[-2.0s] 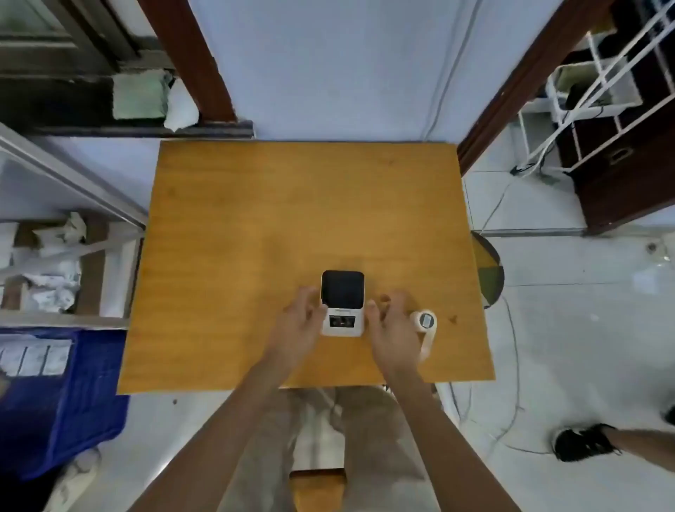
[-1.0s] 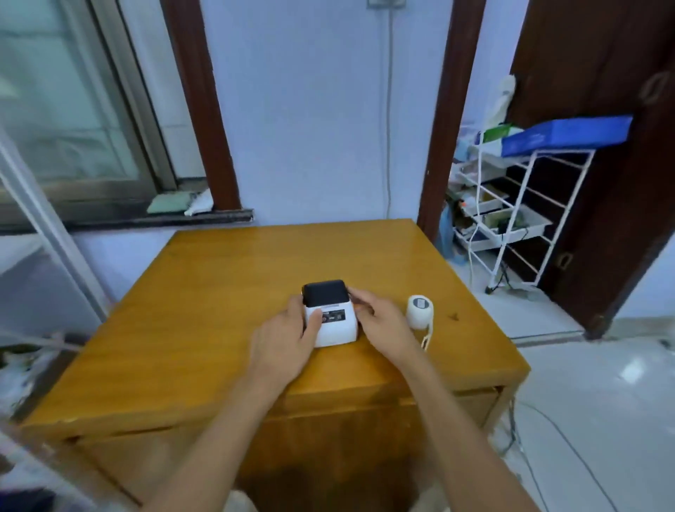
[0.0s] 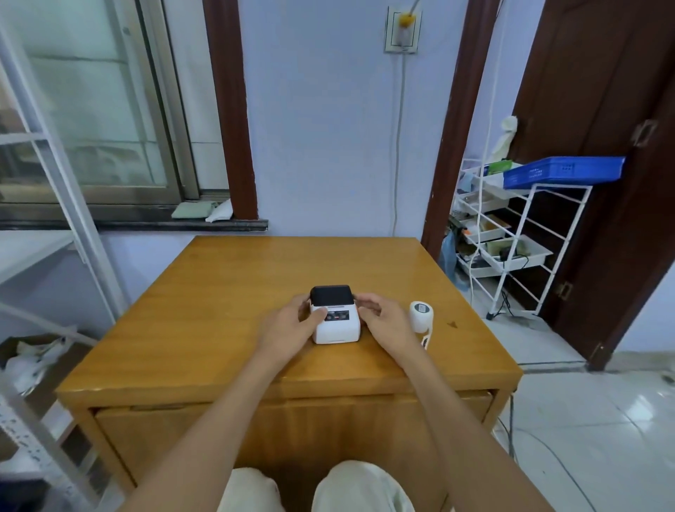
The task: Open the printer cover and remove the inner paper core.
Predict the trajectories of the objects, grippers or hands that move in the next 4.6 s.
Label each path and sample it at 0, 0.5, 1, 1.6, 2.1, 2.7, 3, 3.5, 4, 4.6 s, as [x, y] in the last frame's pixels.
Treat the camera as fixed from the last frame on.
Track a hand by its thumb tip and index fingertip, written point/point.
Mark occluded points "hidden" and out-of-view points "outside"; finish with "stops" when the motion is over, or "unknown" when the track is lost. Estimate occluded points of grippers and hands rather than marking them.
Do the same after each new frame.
right hand: [363, 307]/[354, 296] [366, 303]/[354, 292] [360, 308]/[353, 291] [362, 314]/[342, 288] [363, 314]/[347, 284] [348, 302]/[355, 289] [347, 295]/[351, 291] [345, 271]/[355, 306] [343, 257]/[355, 298] [351, 276]/[354, 298]

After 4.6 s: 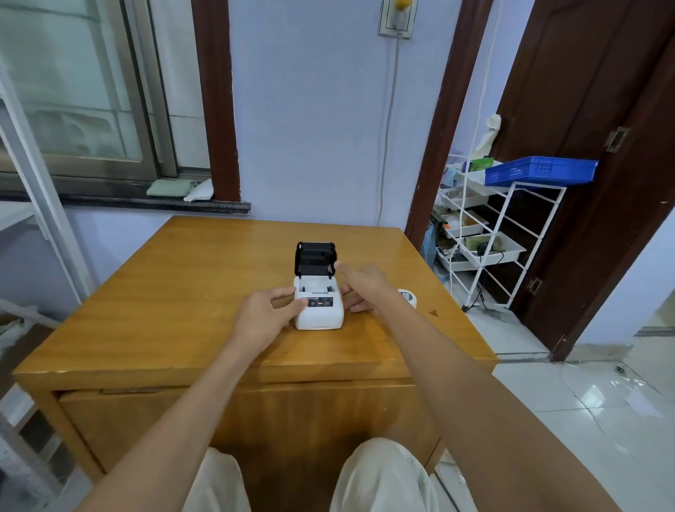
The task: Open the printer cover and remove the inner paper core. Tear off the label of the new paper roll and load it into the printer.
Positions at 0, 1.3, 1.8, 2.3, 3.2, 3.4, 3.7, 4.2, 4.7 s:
small white paper core: hidden hidden [314, 289] [316, 282] [356, 280] [352, 282] [355, 283] [352, 288] [351, 291]
left hand: [304, 298]/[296, 288] [298, 294]/[306, 290] [299, 295]/[306, 292] [299, 294]/[310, 288] [298, 296]/[307, 298] [296, 297]/[305, 301] [295, 296]/[301, 300] [289, 292]/[296, 293] [290, 293]/[297, 295]
right hand: [336, 262]/[339, 284] [315, 296]/[314, 295] [316, 290]/[318, 289] [321, 280]/[320, 278] [352, 278]/[358, 270] [347, 283]/[353, 276] [349, 282]/[359, 276] [353, 288]/[354, 284] [352, 300]/[354, 308]

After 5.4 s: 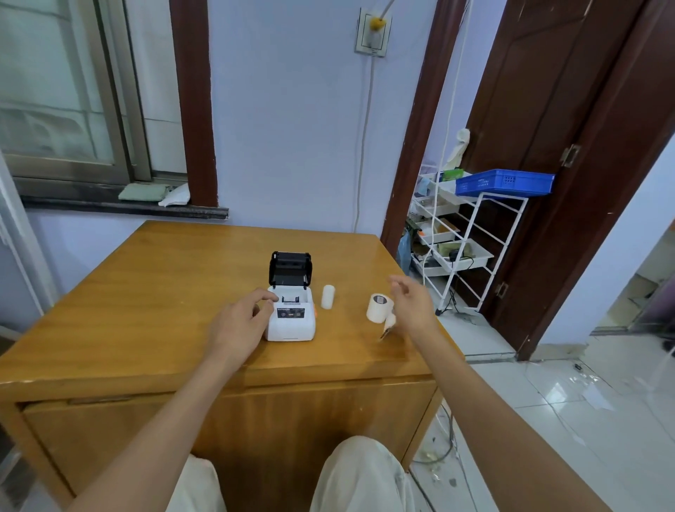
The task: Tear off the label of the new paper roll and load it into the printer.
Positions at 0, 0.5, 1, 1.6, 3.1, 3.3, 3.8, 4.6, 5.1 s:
white label printer with black cover: [290, 308] [292, 310] [281, 303] [281, 303] [281, 303] [281, 303] [281, 303] [283, 296] [281, 295]
white label paper roll: [380, 308] [373, 308] [334, 312] [299, 333] [284, 323] [279, 310] [300, 275] [293, 289] [286, 292]
left hand: [266, 300]/[277, 300] [267, 299]/[277, 301] [265, 284]/[260, 276] [303, 326]/[299, 315] [272, 313]/[280, 315] [265, 303]/[278, 306] [258, 289]/[269, 275] [273, 309]/[275, 301] [274, 310]/[272, 299]
right hand: [395, 283]/[388, 278] [367, 319]/[378, 290] [327, 330]/[327, 302] [292, 356]/[290, 317] [284, 331]/[286, 313] [280, 318]/[279, 302] [301, 283]/[301, 269] [293, 296]/[295, 286] [283, 291]/[284, 282]

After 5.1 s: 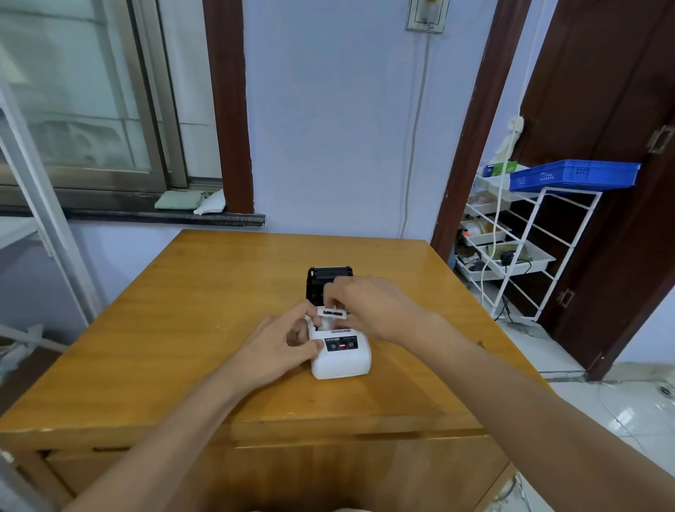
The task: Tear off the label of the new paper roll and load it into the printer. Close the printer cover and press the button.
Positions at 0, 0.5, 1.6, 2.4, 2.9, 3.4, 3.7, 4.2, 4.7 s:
left hand: [322, 342]/[319, 328] [320, 340]/[296, 328] [317, 319]/[296, 325] [332, 332]/[301, 325] [333, 334]/[299, 325] [332, 334]/[300, 327] stops
right hand: [331, 316]/[331, 304] [331, 315]/[333, 303] [344, 354]/[339, 319] [351, 272]/[349, 246] [346, 288]/[336, 284] [345, 314]/[334, 306] [341, 312]/[334, 313] [338, 314]/[324, 300] [336, 316]/[317, 306]

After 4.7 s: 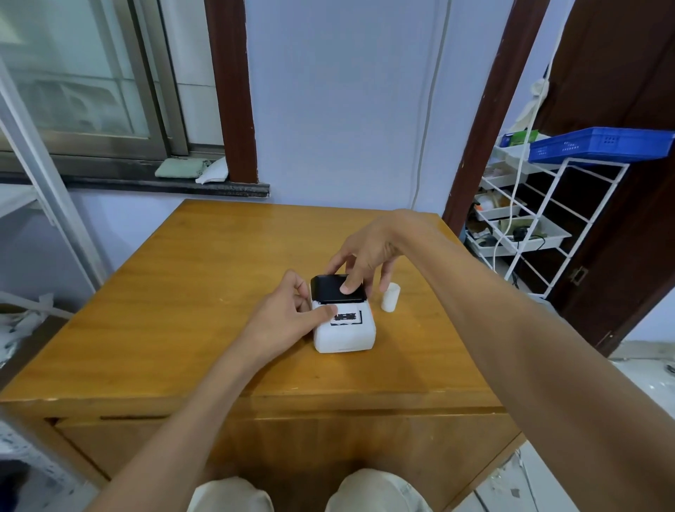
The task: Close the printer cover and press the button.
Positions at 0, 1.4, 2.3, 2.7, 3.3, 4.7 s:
left hand: [335, 306]/[305, 300] [322, 294]/[318, 279] [322, 291]/[319, 272] [321, 289]/[319, 269] [330, 319]/[324, 269] [329, 319]/[322, 269]
right hand: [342, 291]/[324, 280] [342, 302]/[333, 292] [350, 287]/[346, 270] [366, 310]/[360, 274] [356, 315]/[357, 273] [353, 317]/[357, 276]

